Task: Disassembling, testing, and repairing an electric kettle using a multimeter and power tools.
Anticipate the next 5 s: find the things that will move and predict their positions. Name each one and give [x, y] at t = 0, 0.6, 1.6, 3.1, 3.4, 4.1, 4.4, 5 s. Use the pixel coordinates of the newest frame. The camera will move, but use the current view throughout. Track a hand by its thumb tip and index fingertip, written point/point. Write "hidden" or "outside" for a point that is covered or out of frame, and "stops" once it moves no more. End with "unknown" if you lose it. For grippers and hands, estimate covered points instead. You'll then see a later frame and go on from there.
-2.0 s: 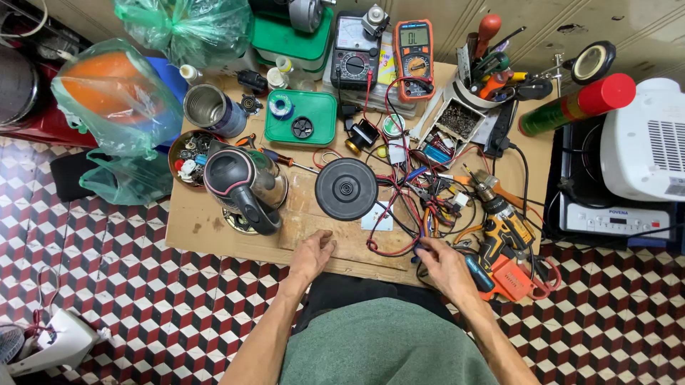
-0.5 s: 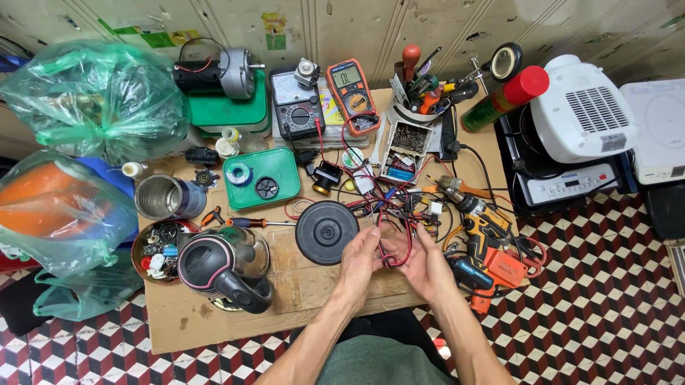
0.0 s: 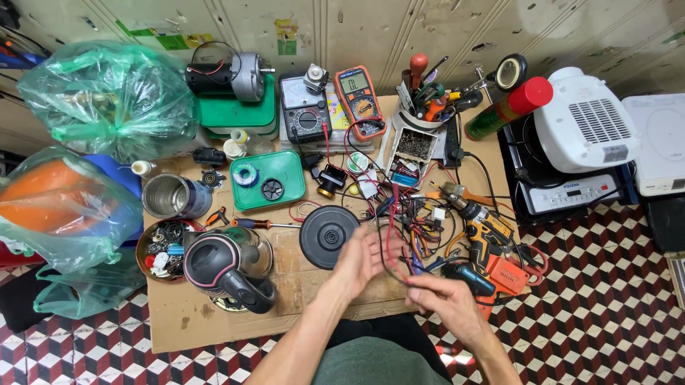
red multimeter test probe: [406, 263] [429, 293] [374, 298] [389, 273] [387, 275] [362, 233] [370, 201] [481, 164]
black multimeter test probe: [408, 280] [425, 285] [356, 310] [314, 255] [315, 256] [331, 252] [295, 246] [223, 206]
left hand: [370, 226]/[389, 235] [415, 309]/[423, 320] [360, 306]/[358, 291] [321, 252]/[319, 246] [321, 254]/[315, 245] [335, 252]/[333, 237] [305, 242]/[305, 230] [219, 206]/[217, 188]
right hand: [417, 288]/[406, 278] [437, 257]/[419, 247] [392, 290]/[380, 288] [378, 295]/[372, 284] [389, 284]/[386, 273] [370, 254]/[366, 238] [379, 227]/[371, 213] [488, 163]/[491, 153]

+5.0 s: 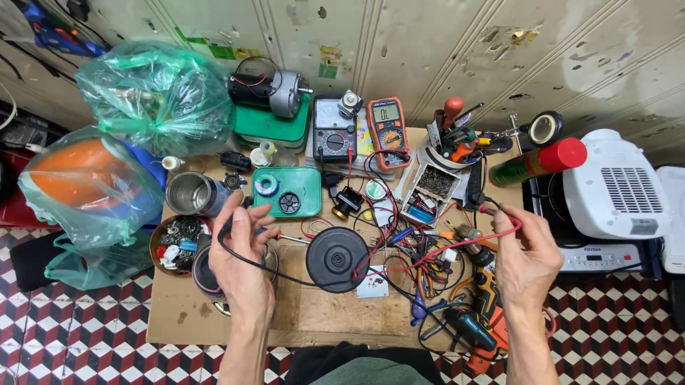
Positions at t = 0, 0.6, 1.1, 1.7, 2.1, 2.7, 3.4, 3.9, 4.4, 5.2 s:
red multimeter test probe: [498, 215] [421, 143] [391, 134] [387, 131] [393, 139] [387, 138] [432, 189] [467, 220] [516, 290] [549, 317]
black multimeter test probe: [238, 213] [284, 200] [268, 207] [315, 223] [319, 225] [305, 236] [289, 220] [297, 229] [302, 262] [308, 265]
left hand: [234, 213]/[235, 194] [281, 208]/[288, 192] [261, 209]/[269, 199] [311, 220]/[323, 215] [316, 222]/[327, 216] [305, 232]/[313, 223] [292, 223]/[292, 210] [299, 229]/[297, 218] [300, 258]/[302, 253] [309, 266]/[310, 259]
right hand: [505, 215]/[510, 205] [424, 145]/[421, 138] [381, 145]/[384, 136] [380, 135]/[385, 139] [392, 145]/[387, 149] [381, 147]/[385, 138] [430, 172]/[424, 170] [472, 197]/[450, 206] [504, 277]/[507, 280] [546, 315]/[547, 318]

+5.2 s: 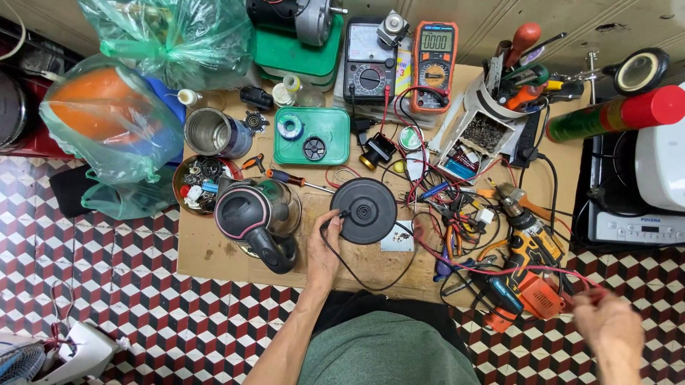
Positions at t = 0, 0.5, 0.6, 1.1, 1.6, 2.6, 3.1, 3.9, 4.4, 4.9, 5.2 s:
red multimeter test probe: [595, 291] [399, 221] [400, 219] [392, 216] [379, 212] [381, 205] stops
black multimeter test probe: [334, 218] [339, 216] [341, 215] [341, 215] [340, 214] [340, 215] [359, 221] stops
left hand: [335, 220]/[337, 212] [343, 216]/[344, 209] [344, 215]/[346, 208] [346, 216]/[347, 208] [345, 213]/[345, 207] [346, 213]/[347, 207] [358, 227]/[359, 216] [357, 229]/[359, 217] [355, 232]/[359, 219] stops
right hand: [592, 288]/[592, 291] [400, 220]/[391, 214] [391, 218]/[386, 211] [382, 216]/[379, 214] [372, 213]/[374, 208] [374, 204]/[377, 207] [374, 204]/[376, 206] [373, 205]/[375, 207] stops

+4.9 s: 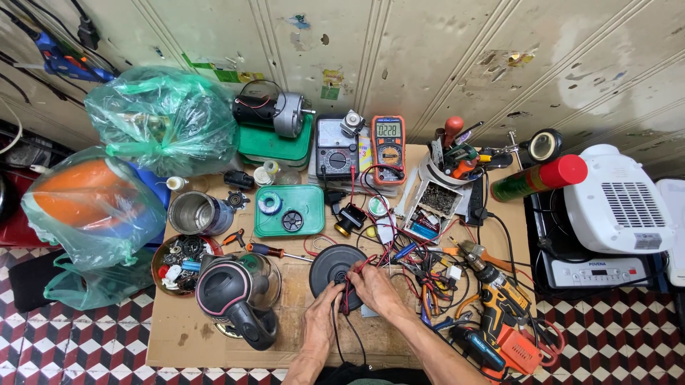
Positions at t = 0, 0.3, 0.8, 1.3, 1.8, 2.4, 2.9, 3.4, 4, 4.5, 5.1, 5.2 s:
red multimeter test probe: [356, 268] [356, 269] [357, 268] [380, 272] [476, 252] [451, 275] [458, 279] stops
black multimeter test probe: [338, 288] [338, 288] [339, 287] [348, 291] [390, 292] hidden hidden hidden hidden hidden hidden hidden
steel electric kettle with black handle: [239, 293] [239, 293] [239, 293] [239, 293] [239, 293] [239, 293] [239, 293] [239, 293] [229, 290] [277, 287] [234, 335] [250, 340]
round black kettle power base: [339, 277] [339, 277] [339, 277] [339, 277] [339, 277] [345, 273] [333, 292] [377, 272] stops
left hand: [338, 297]/[340, 285] [337, 300]/[340, 285] [338, 297]/[341, 284] [348, 294]/[348, 279] [400, 295]/[398, 269] [351, 284]/[346, 264] [336, 300]/[333, 286] [333, 351]/[331, 338] [237, 356]/[231, 342] [178, 296]/[209, 277] [177, 351]/[187, 338] [201, 360]/[198, 342]
right hand: [351, 273]/[353, 273] [351, 273]/[352, 273] [351, 273]/[353, 274] [371, 277]/[370, 280] [473, 268]/[465, 264] [444, 283]/[450, 257] [431, 324]/[434, 309] [388, 342]/[385, 324] [239, 335]/[266, 302] [331, 292]/[327, 291] [293, 330]/[288, 329] [303, 325]/[298, 321]

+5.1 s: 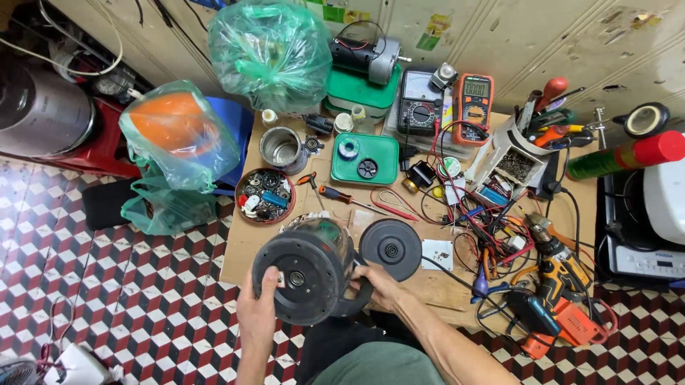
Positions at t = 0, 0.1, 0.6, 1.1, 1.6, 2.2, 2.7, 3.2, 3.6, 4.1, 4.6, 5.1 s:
steel electric kettle with black handle: [309, 267] [321, 275] [392, 256] [411, 252] [412, 244] [415, 245] [416, 245] [413, 247] [411, 248] [412, 251] stops
yellow and black cordless drill: [559, 269] [559, 269] [559, 269] [559, 269] [559, 269] [555, 266] [573, 275] outside [564, 281] [530, 270] [532, 266] [536, 264]
left hand: [271, 268]/[273, 260] [291, 278]/[283, 265] [378, 239]/[361, 227] [397, 241]/[371, 227] [410, 239]/[379, 225] [416, 236]/[379, 220] [414, 239]/[381, 220] [405, 243]/[375, 222] [401, 257]/[369, 225] [398, 257]/[368, 226] [399, 255]/[370, 223] [404, 253]/[374, 220]
right hand: [355, 275]/[350, 274] [362, 273]/[357, 269] [398, 272]/[394, 257] [458, 257]/[446, 249] [496, 261]/[490, 256] [530, 279]/[558, 287] [549, 285]/[554, 291] [680, 327]/[678, 304] [539, 300]/[538, 287] [509, 301]/[505, 287] [509, 296]/[506, 280] [514, 295]/[511, 284]

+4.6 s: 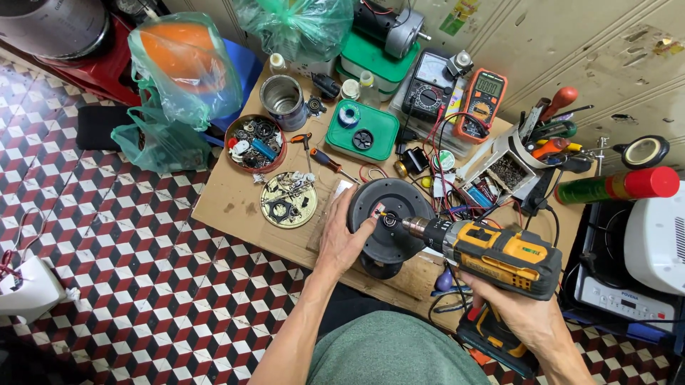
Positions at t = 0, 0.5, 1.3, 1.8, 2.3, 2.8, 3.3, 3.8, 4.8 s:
steel electric kettle with black handle: [387, 225] [391, 224] [398, 230] [396, 226] [402, 226] [405, 227] [407, 226] [409, 226] [398, 221]
yellow and black cordless drill: [497, 256] [502, 257] [497, 230] [496, 231] [504, 233] [535, 259] [529, 261] [516, 249] [526, 257]
left hand: [372, 221]/[352, 186] [377, 221]/[356, 184] [385, 225]/[371, 187] [386, 226]/[369, 181] [393, 221]/[392, 210] [400, 218]/[393, 211] [402, 216]/[396, 207] [403, 214]/[397, 207] [409, 234]/[408, 236]
right hand: [467, 278]/[468, 263] [473, 280]/[472, 270] [476, 265]/[463, 233] [468, 268]/[460, 235] [480, 263]/[476, 245] [510, 286]/[507, 274] [505, 287]/[505, 276] [501, 282]/[491, 258] [505, 287]/[501, 264]

